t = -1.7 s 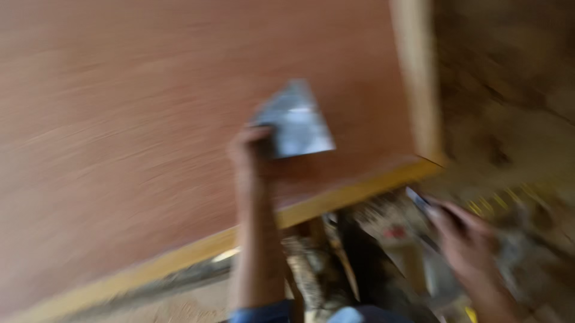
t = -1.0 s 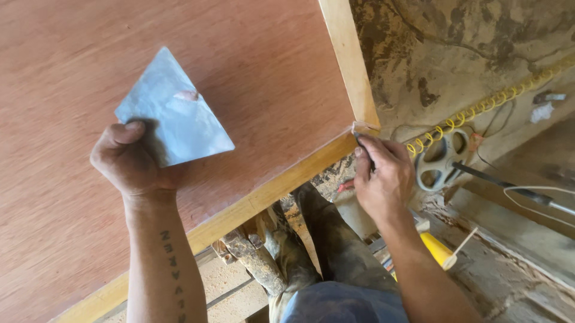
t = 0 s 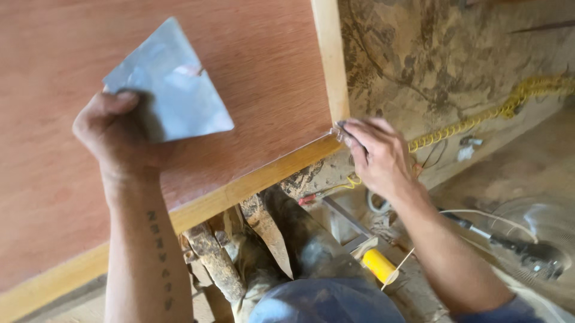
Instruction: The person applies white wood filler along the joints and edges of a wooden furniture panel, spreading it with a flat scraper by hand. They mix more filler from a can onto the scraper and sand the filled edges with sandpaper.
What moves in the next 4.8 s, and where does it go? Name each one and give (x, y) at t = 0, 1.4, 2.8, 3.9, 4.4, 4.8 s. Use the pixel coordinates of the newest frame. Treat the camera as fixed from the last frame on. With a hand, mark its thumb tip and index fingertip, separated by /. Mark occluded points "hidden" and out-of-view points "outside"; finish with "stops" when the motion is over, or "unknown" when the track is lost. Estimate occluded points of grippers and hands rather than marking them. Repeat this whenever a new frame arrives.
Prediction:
flat metal scraper blade: (171, 88) (375, 176) (350, 158) (323, 164) (330, 166) (333, 167)
flat metal scraper blade: (347, 135) (313, 110) (326, 91) (320, 78) (321, 51) outside
left hand: (118, 90)/(125, 84) (382, 192)/(360, 186) (358, 176)/(336, 169) (332, 184)/(301, 167) (340, 184)/(314, 172) (342, 185)/(313, 171)
right hand: (351, 142)/(345, 130) (331, 114)/(321, 115) (331, 84)/(320, 86) (350, 99)/(327, 106) (338, 66)/(324, 73) (339, 21)/(327, 28)

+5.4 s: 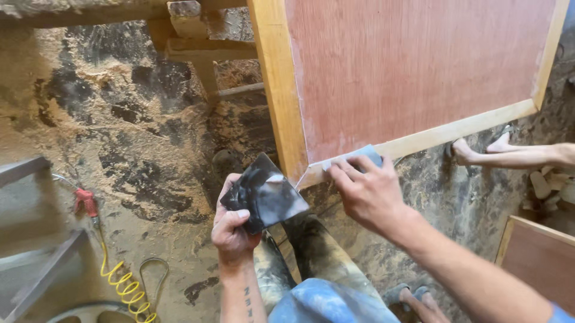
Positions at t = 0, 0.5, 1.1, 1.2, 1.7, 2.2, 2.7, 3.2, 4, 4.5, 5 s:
flat metal scraper blade: (263, 195) (259, 199) (299, 202) (301, 206) (344, 208) (335, 207) (362, 223) (346, 142) (348, 88) (378, 69) (389, 71)
flat metal scraper blade: (354, 161) (317, 175) (353, 209) (354, 219) (367, 174) (392, 247) (409, 215) (431, 210) (463, 203) (391, 150) (388, 140)
left hand: (241, 214)/(250, 177) (241, 223)/(248, 181) (283, 213)/(297, 193) (285, 214)/(300, 199) (316, 205)/(332, 180) (308, 204)/(325, 177) (346, 207)/(359, 194) (336, 148)/(339, 132) (333, 95)/(338, 64) (359, 77)/(365, 56) (369, 76)/(378, 56)
right hand: (346, 176)/(333, 162) (336, 194)/(321, 178) (369, 201)/(349, 186) (360, 215)/(345, 202) (377, 142)/(363, 150) (379, 218)/(383, 218) (392, 207)/(407, 187) (371, 131)/(382, 117) (513, 205)/(481, 197) (379, 172)/(378, 159) (371, 161)/(368, 150)

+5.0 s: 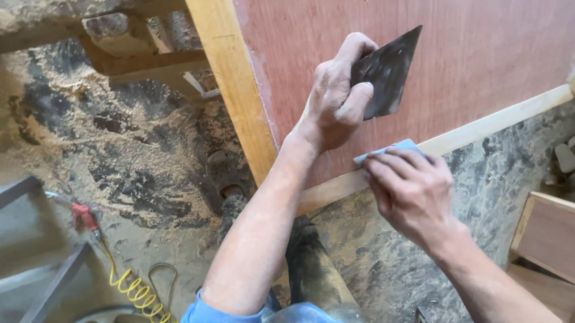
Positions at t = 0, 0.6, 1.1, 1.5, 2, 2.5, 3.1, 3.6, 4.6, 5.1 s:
flat metal scraper blade: (385, 74) (377, 75) (362, 76) (338, 76) (454, 34) (467, 38) (481, 45) (476, 44) (456, 42) (447, 67)
flat metal scraper blade: (388, 153) (412, 149) (441, 148) (464, 132) (486, 131) (479, 125) (448, 147) (428, 166) (480, 123) (443, 151)
left hand: (360, 83)/(370, 57) (353, 85)/(362, 61) (342, 87)/(345, 61) (322, 92)/(320, 71) (437, 43)/(443, 20) (442, 50)/(452, 26) (454, 55)/(465, 34) (453, 51)/(464, 31) (437, 52)/(441, 31) (423, 75)/(421, 53)
right hand: (368, 179)/(365, 166) (390, 173)/(389, 165) (419, 163)/(418, 153) (438, 151)/(439, 143) (460, 147)/(462, 139) (443, 146)/(446, 136) (408, 173)/(409, 162) (400, 188)/(401, 174) (449, 146)/(450, 134) (420, 165)/(418, 153)

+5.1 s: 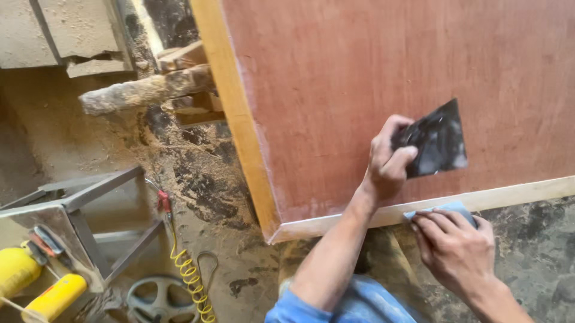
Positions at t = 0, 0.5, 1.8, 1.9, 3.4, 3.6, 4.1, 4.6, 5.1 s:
flat metal scraper blade: (433, 142) (241, 179) (214, 228) (214, 234) outside outside outside outside (498, 304)
flat metal scraper blade: (440, 214) (408, 220) (321, 217) (302, 239) outside outside outside outside outside
left hand: (409, 146)/(411, 126) (226, 199)/(222, 174) (197, 249)/(192, 224) (198, 253)/(193, 227) outside/(406, 306) outside outside outside/(453, 295) (470, 304)/(471, 269)
right hand: (416, 222)/(416, 211) (392, 226)/(394, 220) (299, 231)/(302, 223) (303, 240)/(305, 232) outside/(431, 319) outside outside outside outside

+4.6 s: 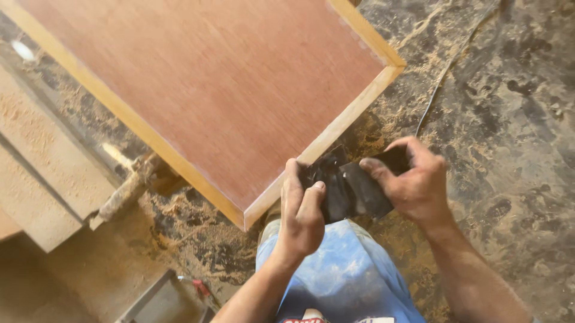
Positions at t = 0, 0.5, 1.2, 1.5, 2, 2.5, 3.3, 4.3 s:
flat metal scraper blade: (327, 187) (315, 155) (310, 167) (306, 180) (302, 163) (307, 167) (324, 174) (308, 177)
flat metal scraper blade: (376, 183) (348, 201) (369, 179) (353, 206) (381, 177) (354, 194) (360, 172) (351, 216)
left hand: (316, 188)/(305, 168) (302, 163)/(297, 150) (299, 152)/(301, 146) (296, 160)/(298, 157) (287, 157)/(285, 146) (292, 159)/(288, 149) (308, 161)/(314, 148) (298, 157)/(299, 151)
right hand: (365, 163)/(385, 158) (344, 179)/(362, 177) (364, 160)/(383, 158) (341, 195)/(361, 189) (390, 181)/(411, 188) (350, 203)/(369, 207) (366, 162)/(365, 157) (343, 210)/(357, 192)

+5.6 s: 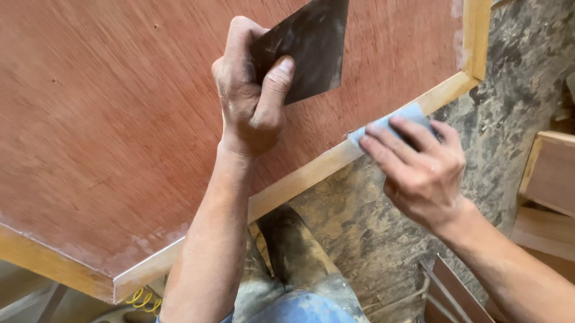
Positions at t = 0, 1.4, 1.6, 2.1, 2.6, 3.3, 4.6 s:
flat metal scraper blade: (304, 49) (321, 57) (216, 162) (175, 280) outside outside hidden
flat metal scraper blade: (390, 128) (307, 178) (303, 171) (216, 279) outside outside hidden
left hand: (286, 55)/(274, 58) (296, 58)/(284, 39) (203, 175)/(198, 156) (168, 276)/(156, 262) outside unknown
right hand: (382, 156)/(358, 141) (288, 195)/(285, 184) (278, 206)/(274, 194) (214, 271)/(202, 254) outside unknown

